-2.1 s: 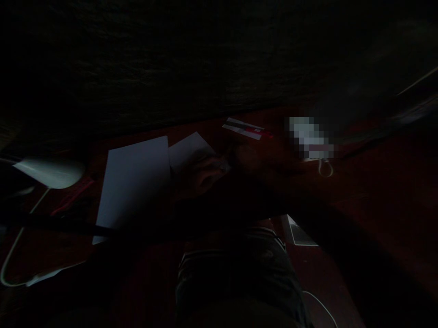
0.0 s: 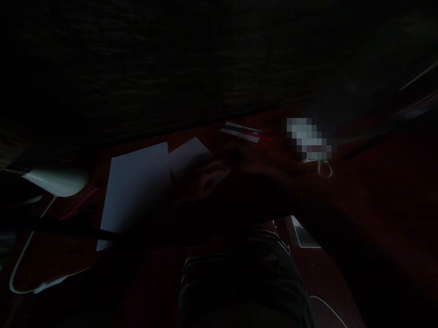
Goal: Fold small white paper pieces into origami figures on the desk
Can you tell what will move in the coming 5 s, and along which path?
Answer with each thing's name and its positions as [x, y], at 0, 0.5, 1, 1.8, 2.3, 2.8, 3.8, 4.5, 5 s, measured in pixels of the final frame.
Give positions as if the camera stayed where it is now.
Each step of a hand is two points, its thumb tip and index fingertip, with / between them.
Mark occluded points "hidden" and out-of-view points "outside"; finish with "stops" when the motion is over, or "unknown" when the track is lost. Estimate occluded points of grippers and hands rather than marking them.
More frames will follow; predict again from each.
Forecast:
small white folded origami paper: [224, 171] [225, 167] [222, 164] [217, 153] [213, 168] [217, 155] [217, 164] [214, 165] [213, 160]
left hand: [213, 182]/[230, 171] [213, 183]/[229, 173] [216, 181]/[227, 172] [211, 160]/[208, 158] [212, 166]/[208, 165] [214, 160]/[212, 162] [219, 168]/[214, 168] [219, 170]/[212, 168] [214, 163]/[209, 158]

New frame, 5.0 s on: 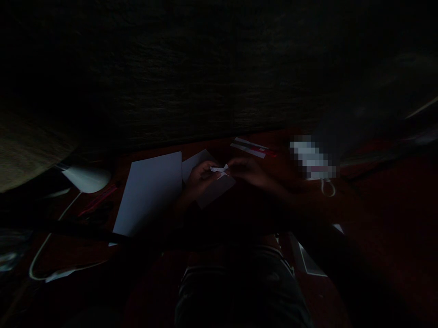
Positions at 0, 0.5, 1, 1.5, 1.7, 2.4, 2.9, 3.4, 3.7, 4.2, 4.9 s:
small white folded origami paper: [221, 170] [220, 171] [220, 171] [220, 174] [220, 174] [214, 163] [209, 160] [217, 169] [218, 171] [220, 173] [223, 175]
left hand: [222, 173]/[217, 168] [221, 174]/[217, 176] [222, 172]/[217, 175] [224, 175]/[219, 177] [225, 177]/[219, 178] [212, 162]/[209, 163] [211, 163]/[206, 165] [222, 174]/[216, 162] [223, 176]/[218, 162] [224, 177]/[217, 171] [221, 175]/[223, 173]
right hand: [225, 174]/[226, 170] [226, 174]/[226, 173] [223, 171]/[226, 173] [223, 174]/[226, 175] [224, 175]/[229, 176] [232, 153]/[223, 168] [221, 171]/[221, 172] [221, 173]/[226, 177] [221, 172]/[225, 177] [223, 175]/[223, 176] [225, 174]/[225, 176]

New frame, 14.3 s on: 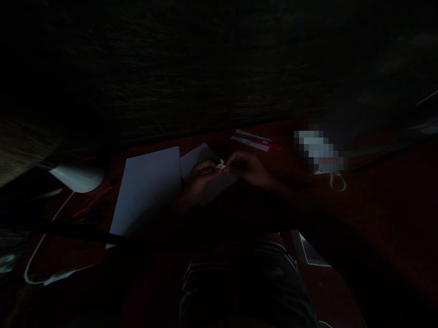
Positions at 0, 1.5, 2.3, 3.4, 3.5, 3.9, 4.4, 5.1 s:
small white folded origami paper: [221, 165] [223, 166] [229, 176] [230, 176] [230, 174] [223, 172] [222, 170] [221, 168]

